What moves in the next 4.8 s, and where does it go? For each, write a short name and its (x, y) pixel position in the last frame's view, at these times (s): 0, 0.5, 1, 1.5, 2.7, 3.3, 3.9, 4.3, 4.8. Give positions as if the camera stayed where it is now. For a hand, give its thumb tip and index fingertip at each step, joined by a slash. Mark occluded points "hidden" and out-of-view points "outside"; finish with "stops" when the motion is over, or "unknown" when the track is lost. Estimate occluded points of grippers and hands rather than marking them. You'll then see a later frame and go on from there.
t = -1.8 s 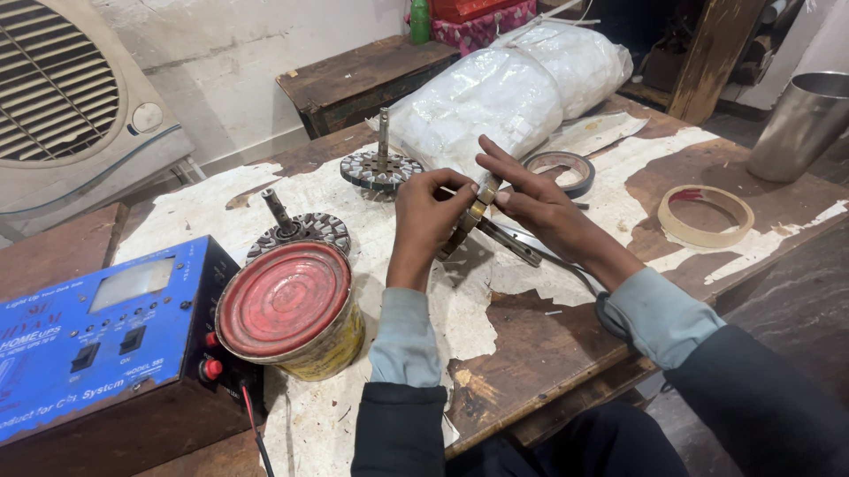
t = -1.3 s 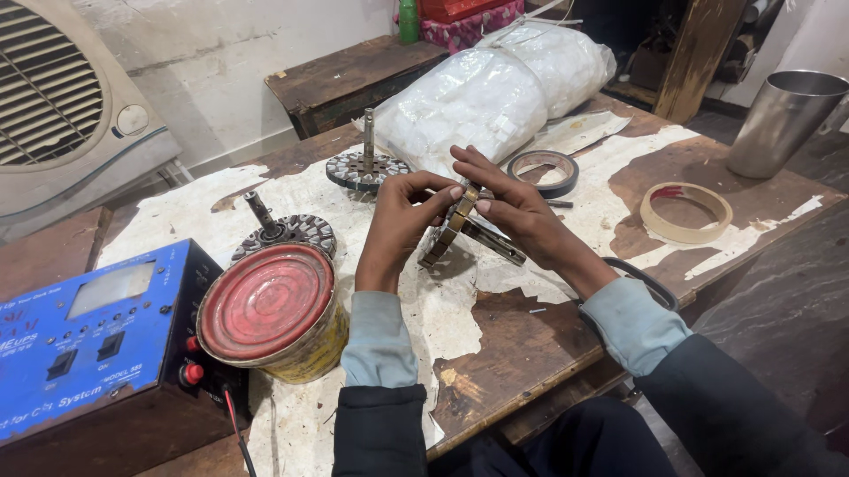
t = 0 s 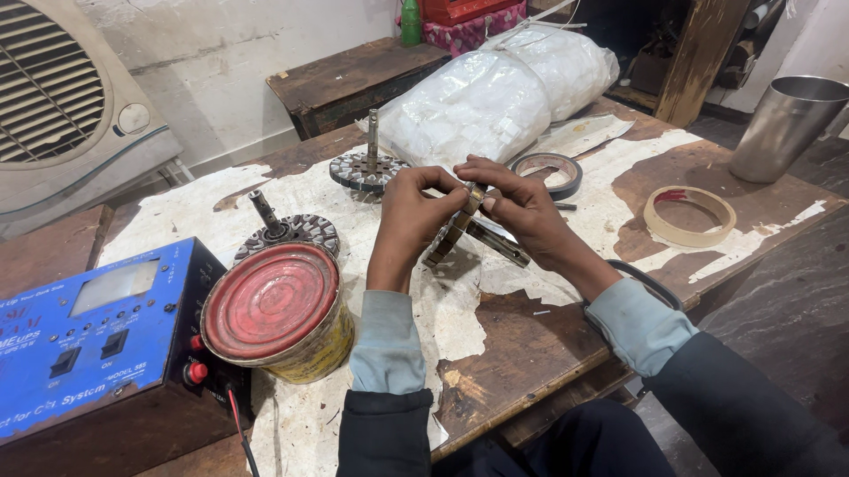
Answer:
round fan motor stator with metal shaft: (459, 223) (459, 223) (459, 222) (460, 222) (467, 207) stops
left hand: (463, 194)/(461, 193) (463, 192)/(460, 193) (461, 193)/(459, 194) (462, 195)/(462, 194) (479, 205)/(464, 186) stops
right hand: (486, 207)/(463, 176) (484, 206)/(463, 175) (485, 206)/(464, 178) (486, 205)/(464, 182) (492, 187)/(474, 157) (487, 193)/(477, 160) (492, 192)/(483, 167) stops

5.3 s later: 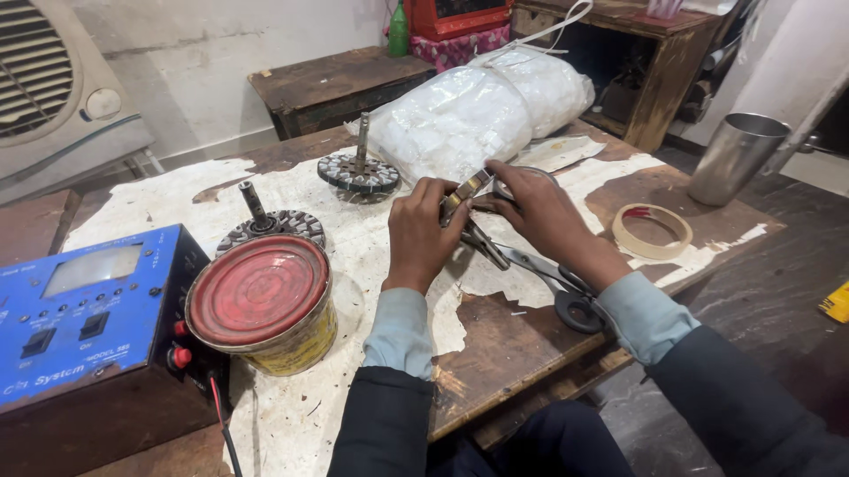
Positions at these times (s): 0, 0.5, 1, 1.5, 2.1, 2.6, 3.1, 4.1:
round fan motor stator with metal shaft: (462, 209) (455, 223) (463, 226) (460, 225) stops
large black-handled scissors: (550, 277) (550, 277) (563, 302) (581, 272) (509, 259) (506, 245) (508, 242) (512, 233)
left hand: (466, 205)/(454, 192) (440, 216)/(438, 193) (475, 223)/(456, 197) (461, 212)/(451, 197) (453, 215)/(440, 198) (462, 212)/(452, 201) stops
right hand: (496, 208)/(497, 168) (587, 312)/(573, 256) (599, 358)/(604, 316) (558, 314)/(586, 277) (477, 333)/(542, 270) (509, 316)/(536, 274) (509, 312)/(542, 275) (531, 294)/(549, 277)

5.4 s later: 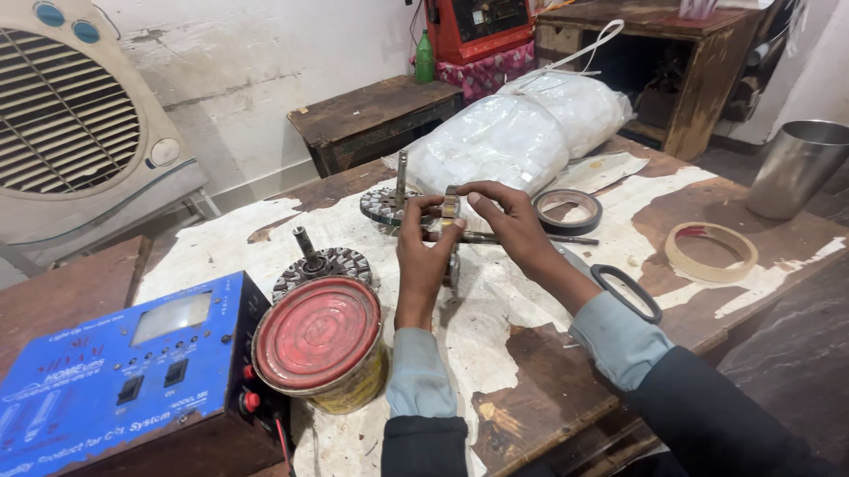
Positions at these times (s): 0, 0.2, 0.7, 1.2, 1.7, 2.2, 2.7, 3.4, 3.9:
round fan motor stator with metal shaft: (450, 235) (462, 234) (498, 239) (519, 241) (522, 238) (513, 236) (505, 243) stops
left hand: (461, 220)/(445, 201) (471, 217)/(456, 208) (500, 221)/(496, 224) (528, 229)/(520, 228) (528, 226)/(519, 230) (520, 222)/(508, 223) (515, 224)/(516, 195) stops
right hand: (469, 204)/(458, 194) (478, 208)/(471, 197) (517, 219)/(513, 215) (542, 238)/(531, 220) (546, 231)/(532, 217) (530, 229)/(520, 226) (531, 226)/(516, 222) (526, 222)/(518, 219) (529, 229)/(524, 187)

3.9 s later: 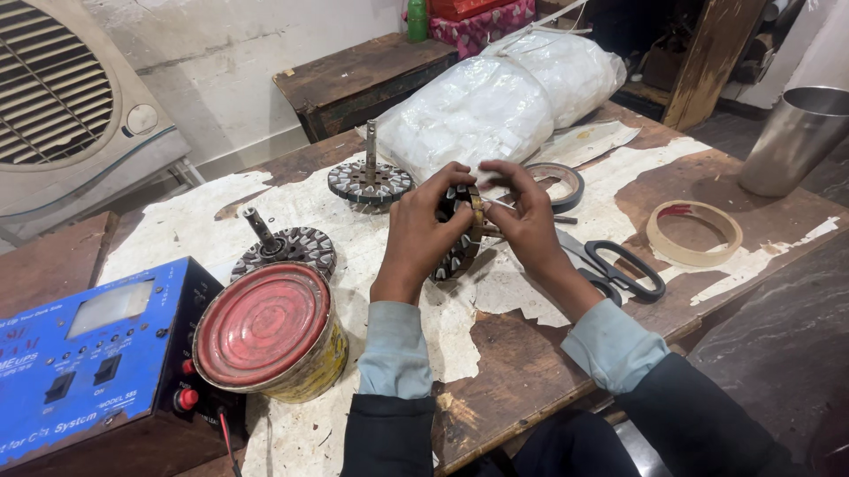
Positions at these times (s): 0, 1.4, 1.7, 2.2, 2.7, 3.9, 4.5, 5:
round fan motor stator with metal shaft: (460, 229) (450, 227) (453, 225) (427, 202) (430, 193) (421, 201) stops
left hand: (466, 205)/(468, 176) (449, 215)/(453, 195) (451, 212)/(451, 193) (408, 183)/(395, 174) (400, 179)/(400, 162) (392, 183)/(395, 161) (407, 181)/(421, 178) (405, 180)/(422, 175)
right hand: (486, 211)/(480, 166) (474, 206)/(471, 183) (474, 206)/(473, 180) (456, 202)/(460, 175) (450, 190)/(454, 160) (421, 176)/(421, 146) (420, 188)/(420, 158) (423, 189)/(423, 161)

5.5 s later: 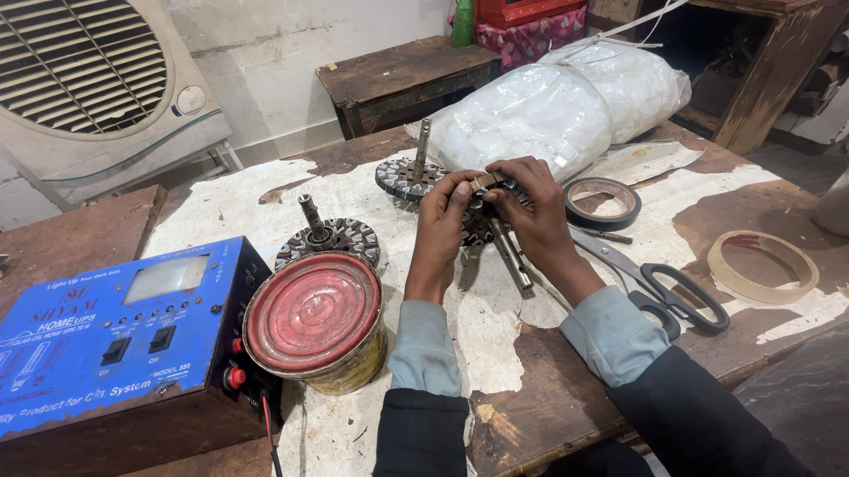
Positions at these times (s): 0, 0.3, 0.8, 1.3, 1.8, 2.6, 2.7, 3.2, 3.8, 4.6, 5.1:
round fan motor stator with metal shaft: (483, 209) (484, 208) (487, 211) (487, 212) (475, 203) (443, 231) (441, 234) (430, 244) (430, 242) stops
large black-handled scissors: (629, 268) (629, 268) (629, 268) (629, 268) (629, 268) (620, 266) (625, 268) (583, 273) (500, 273) (495, 264) (495, 264)
left hand: (469, 182)/(484, 177) (470, 180)/(483, 180) (472, 184)/(484, 184) (473, 183)/(484, 178) (451, 191)/(446, 182) (460, 219)/(454, 201) (460, 219)/(453, 202) (451, 230)/(428, 217) (444, 229)/(427, 218) (445, 228)/(431, 217) (450, 224)/(431, 213)
right hand: (485, 194)/(490, 167) (498, 188)/(494, 149) (498, 191)/(503, 160) (507, 187)/(505, 159) (498, 193)/(521, 157) (667, 300)/(632, 260) (672, 304)/(649, 261) (559, 293)/(591, 253) (476, 348)/(530, 255) (480, 334)/(525, 265) (516, 322)/(522, 289)

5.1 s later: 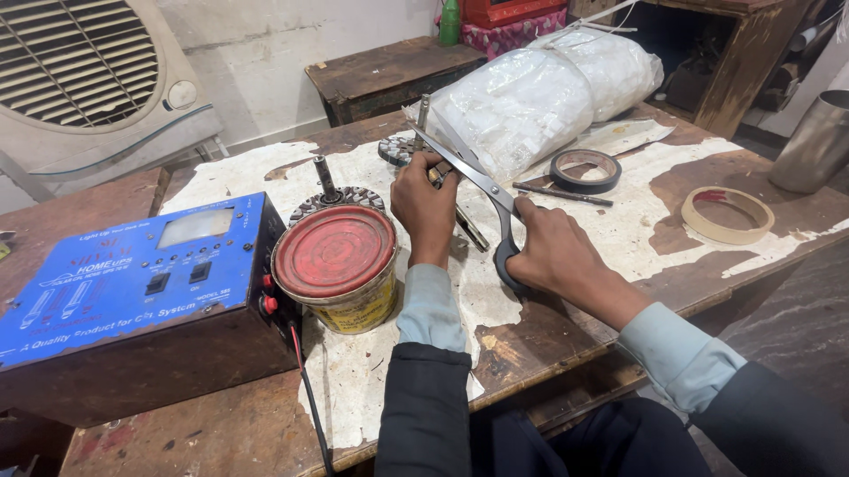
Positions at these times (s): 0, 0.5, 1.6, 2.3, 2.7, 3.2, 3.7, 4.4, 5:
round fan motor stator with metal shaft: (439, 186) (439, 184) (435, 182) (442, 179) (453, 178) (464, 179) stops
large black-handled scissors: (499, 196) (501, 191) (496, 184) (509, 203) (504, 216) stops
left hand: (456, 174)/(438, 163) (455, 173)/(439, 162) (457, 172)/(415, 157) (442, 149)/(445, 144) (458, 150)/(456, 148) (472, 151)/(474, 154) stops
right hand: (519, 246)/(522, 221) (519, 242)/(527, 220) (516, 232)/(533, 221) (518, 212)/(495, 182) (482, 166)/(469, 148) (491, 167)/(475, 147) (491, 165)/(478, 146) (493, 165)/(478, 147) (500, 176)/(477, 146)

